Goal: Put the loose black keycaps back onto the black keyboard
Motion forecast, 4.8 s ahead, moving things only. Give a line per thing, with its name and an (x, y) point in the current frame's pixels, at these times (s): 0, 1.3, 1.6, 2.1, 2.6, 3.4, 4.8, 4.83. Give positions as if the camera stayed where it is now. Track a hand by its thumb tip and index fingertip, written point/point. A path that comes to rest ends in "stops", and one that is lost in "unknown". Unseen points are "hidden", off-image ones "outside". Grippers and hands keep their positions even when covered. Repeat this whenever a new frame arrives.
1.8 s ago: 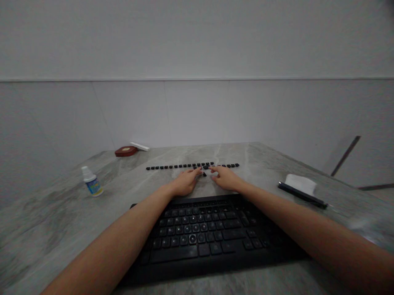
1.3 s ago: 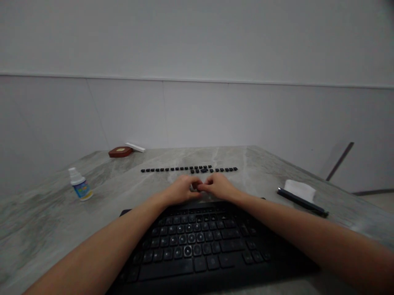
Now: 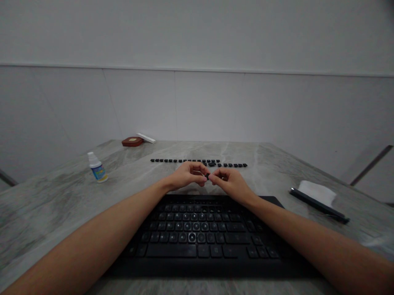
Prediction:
small black keycap: (207, 175) (206, 191) (204, 205) (204, 209) stops
left hand: (207, 183)/(207, 176) (201, 196)/(208, 189) (202, 200)/(211, 197) (203, 210)/(213, 201) (204, 212)/(211, 200) stops
right hand: (209, 177)/(211, 182) (208, 195)/(204, 190) (207, 209)/(205, 206) (206, 212)/(209, 209) (204, 214)/(210, 210) stops

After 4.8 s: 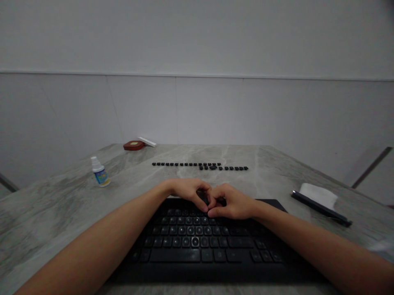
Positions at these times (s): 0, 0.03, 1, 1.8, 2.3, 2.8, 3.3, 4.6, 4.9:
small black keycap: (201, 168) (201, 168) (201, 168) (201, 168) (200, 169) (211, 181) (215, 183) (216, 184) (216, 198)
left hand: (207, 214)/(212, 205) (207, 214)/(212, 205) (203, 198)/(209, 198) (189, 182)/(194, 187) (187, 180)/(192, 184) (191, 180)/(197, 182) (211, 185)/(211, 191) (210, 187)/(209, 192) (210, 191)/(214, 190)
right hand: (208, 217)/(215, 214) (208, 216)/(214, 214) (207, 199)/(216, 205) (205, 167)/(200, 164) (202, 171)/(200, 173) (214, 185)/(208, 173) (218, 187)/(213, 175) (217, 187)/(212, 184) (216, 200)/(217, 204)

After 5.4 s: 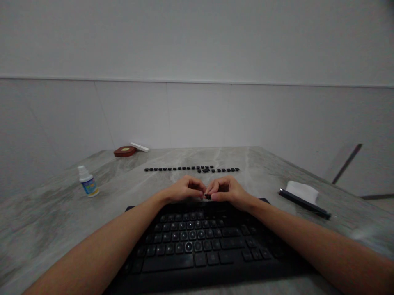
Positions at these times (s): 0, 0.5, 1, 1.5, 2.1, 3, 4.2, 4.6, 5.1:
small black keycap: (207, 197) (207, 212) (206, 215) (207, 219) hidden hidden hidden hidden hidden
small black keycap: (199, 171) (199, 171) (199, 171) (199, 171) (199, 171) (198, 171) (216, 192) stops
left hand: (202, 197)/(206, 198) (204, 210)/(214, 204) (206, 214)/(215, 203) (207, 218)/(216, 207) (200, 196)/(204, 198) (196, 190)/(200, 193) (212, 197)/(217, 191) (215, 195)/(214, 189) (214, 196)/(212, 192)
right hand: (211, 199)/(213, 197) (210, 216)/(209, 215) (210, 217)/(206, 222) (211, 221)/(212, 228) (208, 188)/(208, 191) (199, 175)/(198, 176) (216, 192)/(218, 191) (217, 195)/(216, 184) (217, 195)/(216, 190)

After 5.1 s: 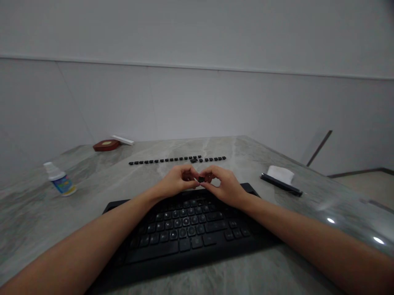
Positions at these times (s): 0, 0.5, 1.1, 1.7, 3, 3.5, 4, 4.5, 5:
small black keycap: (201, 179) (195, 198) (196, 202) (196, 202) (196, 203) (198, 204) hidden hidden hidden
wide black keycap: (194, 161) (194, 161) (194, 161) (194, 161) (194, 161) (194, 161) (194, 161) (190, 162) (196, 170)
left hand: (200, 184)/(198, 181) (195, 197)/(197, 195) (197, 203)/(196, 202) (197, 203)/(197, 202) (197, 201)/(198, 201) (195, 202)/(200, 199) (194, 193)/(197, 194) (193, 193)/(197, 194) (193, 189)/(196, 191)
right hand: (202, 183)/(201, 178) (199, 202)/(199, 204) (203, 203)/(199, 207) (204, 204)/(199, 210) (211, 208)/(204, 213) (211, 206)/(204, 215) (198, 160)/(192, 159) (194, 165)/(193, 169) (199, 171)/(196, 166)

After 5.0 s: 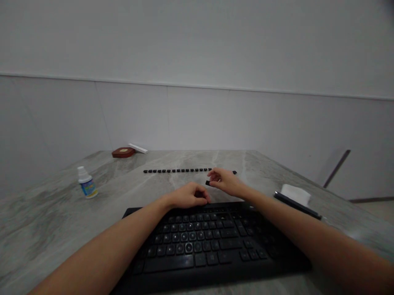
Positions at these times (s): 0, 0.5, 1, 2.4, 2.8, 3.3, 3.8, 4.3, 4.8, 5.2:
wide black keycap: (209, 183) (215, 190) (215, 186) (224, 215) (224, 216) (223, 215) (222, 220) (223, 215) stops
left hand: (206, 202)/(208, 204) (212, 194)/(214, 190) (212, 190)/(212, 186) (205, 209)/(223, 218) (204, 210)/(222, 219) (203, 209)/(222, 215) (209, 213)/(221, 224) (207, 207)/(219, 205) (212, 203)/(214, 205) (214, 204)/(213, 207)
right hand: (211, 184)/(208, 178) (216, 192)/(215, 180) (217, 191)/(215, 182) (231, 218)/(229, 221) (229, 218)/(230, 222) (228, 218)/(230, 220) (227, 219)/(230, 226) (233, 190)/(233, 194) (212, 171)/(209, 170) (211, 176)/(211, 177)

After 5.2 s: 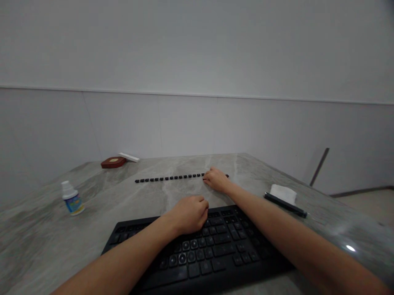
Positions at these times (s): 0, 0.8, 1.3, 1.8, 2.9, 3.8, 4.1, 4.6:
small black keycap: (204, 179) (237, 200) (234, 198) (235, 218) (234, 219) (232, 223) (231, 223) hidden
left hand: (207, 210)/(206, 213) (210, 213)/(229, 198) (208, 212)/(225, 201) (212, 215)/(219, 217) (210, 217)/(217, 219) (225, 242)/(234, 225) (224, 242)/(230, 224) (221, 233)/(226, 217)
right hand: (204, 181)/(204, 183) (228, 202)/(224, 185) (226, 200)/(221, 185) (228, 221)/(228, 221) (230, 221)/(234, 225) (230, 224)/(233, 229) (229, 221)/(234, 227) (213, 178)/(208, 174)

